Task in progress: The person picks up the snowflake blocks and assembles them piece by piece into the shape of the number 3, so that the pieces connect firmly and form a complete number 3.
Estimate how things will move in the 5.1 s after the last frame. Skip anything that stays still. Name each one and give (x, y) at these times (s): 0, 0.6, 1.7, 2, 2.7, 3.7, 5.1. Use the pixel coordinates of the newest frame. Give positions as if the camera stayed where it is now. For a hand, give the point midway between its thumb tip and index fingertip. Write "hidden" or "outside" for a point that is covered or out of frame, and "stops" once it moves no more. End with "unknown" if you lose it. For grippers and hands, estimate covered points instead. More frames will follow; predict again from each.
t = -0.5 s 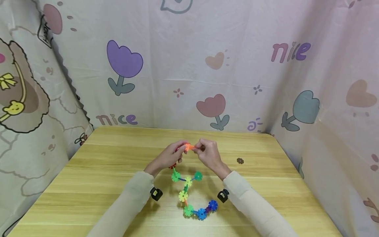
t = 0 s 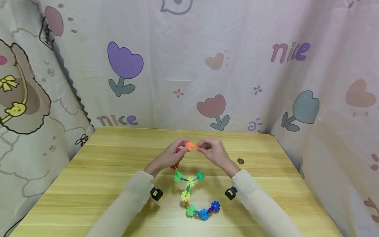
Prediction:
colorful snowflake block assembly: (190, 181) (191, 180) (190, 181) (190, 181) (191, 182) (192, 183) (188, 169)
brown snowflake block: (240, 161) (239, 160) (235, 161) (229, 157) (209, 148) (197, 148) (180, 138)
left hand: (186, 147) (183, 147) (182, 149) (181, 149) (182, 149) (182, 148) (168, 142)
right hand: (194, 149) (236, 162) (234, 164) (227, 160) (204, 149) (192, 148) (189, 177)

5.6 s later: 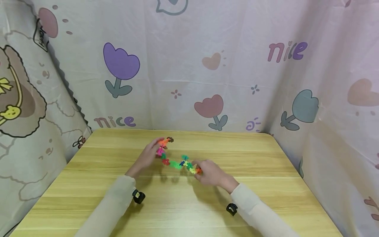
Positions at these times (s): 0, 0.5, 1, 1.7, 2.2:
colorful snowflake block assembly: (187, 165) (186, 156) (186, 154) (191, 159) (193, 164)
brown snowflake block: (170, 140) (170, 143) (167, 152) (164, 151) hidden
left hand: (158, 141) (157, 146) (157, 147) (165, 142) (174, 148)
right hand: (189, 172) (192, 163) (193, 157) (197, 163) (196, 167)

